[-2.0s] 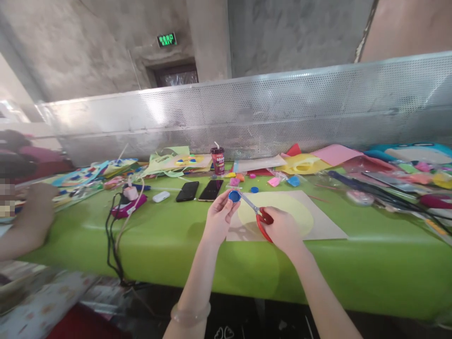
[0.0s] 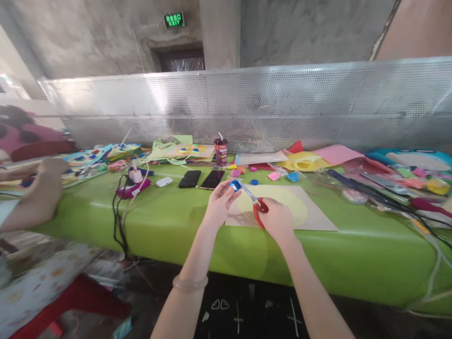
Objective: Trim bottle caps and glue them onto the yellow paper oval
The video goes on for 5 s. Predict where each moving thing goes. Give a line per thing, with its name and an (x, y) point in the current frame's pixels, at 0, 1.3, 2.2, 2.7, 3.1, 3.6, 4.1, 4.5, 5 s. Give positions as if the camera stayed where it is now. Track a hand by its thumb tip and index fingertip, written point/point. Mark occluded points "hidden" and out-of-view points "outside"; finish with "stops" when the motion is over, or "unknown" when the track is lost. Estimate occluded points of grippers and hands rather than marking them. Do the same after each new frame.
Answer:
red-handled scissors: (257, 203) (257, 204) (257, 203) (255, 203) (264, 209) (251, 230) (249, 232) (252, 230) (246, 179)
blue bottle cap: (236, 186) (241, 195) (243, 192) (239, 193) (227, 197) (236, 206) (223, 198) (214, 195) (223, 191)
left hand: (232, 187)/(232, 182) (240, 197)/(241, 184) (242, 193)/(242, 181) (235, 190)/(235, 179) (228, 187)/(229, 192) (240, 196)/(244, 207) (228, 187)/(229, 193) (212, 184)/(216, 181) (220, 187)/(226, 181)
right hand: (256, 203)/(261, 206) (256, 205)/(260, 205) (257, 206)/(260, 202) (257, 207)/(259, 203) (258, 207)/(261, 211) (251, 228)/(243, 245) (246, 230)/(238, 245) (251, 229)/(241, 247) (242, 182)/(242, 177)

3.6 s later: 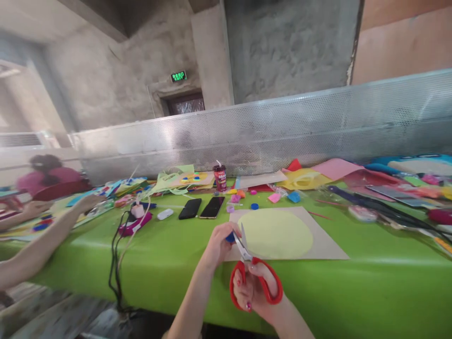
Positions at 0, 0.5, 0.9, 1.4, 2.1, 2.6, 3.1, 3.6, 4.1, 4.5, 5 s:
red-handled scissors: (249, 265) (247, 267) (249, 265) (242, 205) (244, 216) (244, 215) (243, 216) (246, 215) (256, 200) (248, 214) (249, 214)
blue bottle cap: (230, 237) (218, 229) (208, 226) (218, 220) (222, 216) (223, 216) (222, 217) (223, 217) (224, 220) (223, 218) (222, 216)
left hand: (234, 225)/(240, 237) (222, 217)/(224, 222) (205, 215)/(210, 211) (216, 217)/(221, 209) (222, 215)/(225, 212) (222, 214)/(224, 212) (222, 214)/(224, 209) (219, 213)/(226, 212) (221, 212)/(228, 208) (219, 213)/(226, 212) (218, 213)/(223, 209)
right hand: (248, 262)/(241, 284) (243, 265)/(236, 285) (247, 263)/(239, 287) (239, 208)/(239, 203) (245, 219)/(244, 213) (244, 219)/(244, 214) (244, 221)/(244, 215) (246, 219)/(245, 213) (249, 207)/(250, 203) (248, 219)/(248, 214) (249, 218)/(250, 213)

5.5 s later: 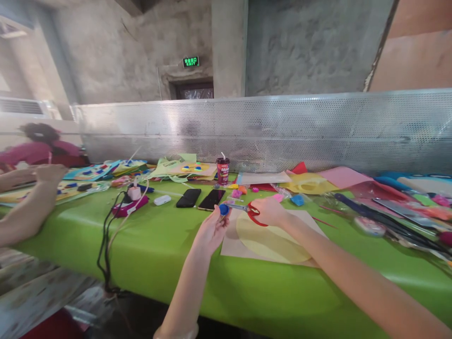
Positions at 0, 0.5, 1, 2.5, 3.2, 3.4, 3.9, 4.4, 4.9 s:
red-handled scissors: (249, 210) (251, 207) (256, 205) (250, 205) (253, 210) stops
right hand: (251, 214)/(251, 209) (253, 203)/(255, 198) (255, 207)/(257, 202) (254, 202)/(256, 198) (253, 213)/(255, 208) (252, 214)/(254, 210) (253, 213)/(255, 210) (254, 212)/(256, 208) (254, 208)/(257, 204)

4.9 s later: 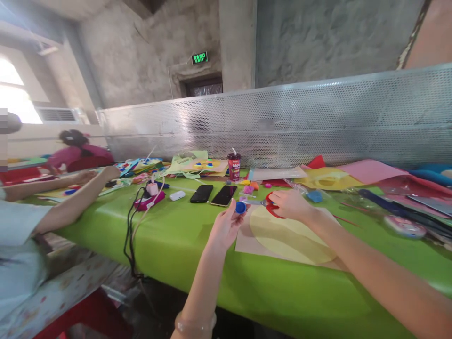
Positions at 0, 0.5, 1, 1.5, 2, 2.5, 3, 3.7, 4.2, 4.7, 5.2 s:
red-handled scissors: (266, 204) (266, 207) (266, 204) (268, 201) (255, 207) (299, 199) (297, 209) stops
blue bottle cap: (240, 207) (239, 206) (240, 207) (239, 208) (248, 192) (254, 180) (272, 189) (271, 193) stops
left hand: (239, 201)/(245, 205) (235, 199)/(243, 201) (238, 201)/(244, 204) (239, 202)/(244, 203) (220, 166)/(225, 165) (256, 175)/(258, 176) (269, 178)/(273, 188) (274, 176)/(275, 194) (274, 176)/(275, 194) unknown
right hand: (268, 205)/(270, 201) (265, 207)/(269, 204) (266, 207)/(269, 204) (267, 201)/(269, 197) (253, 208)/(254, 202) (294, 203)/(294, 199) (278, 190)/(278, 186) (274, 191)/(274, 187) (273, 189)/(274, 186) (272, 192)/(272, 189) (275, 187)/(275, 184)

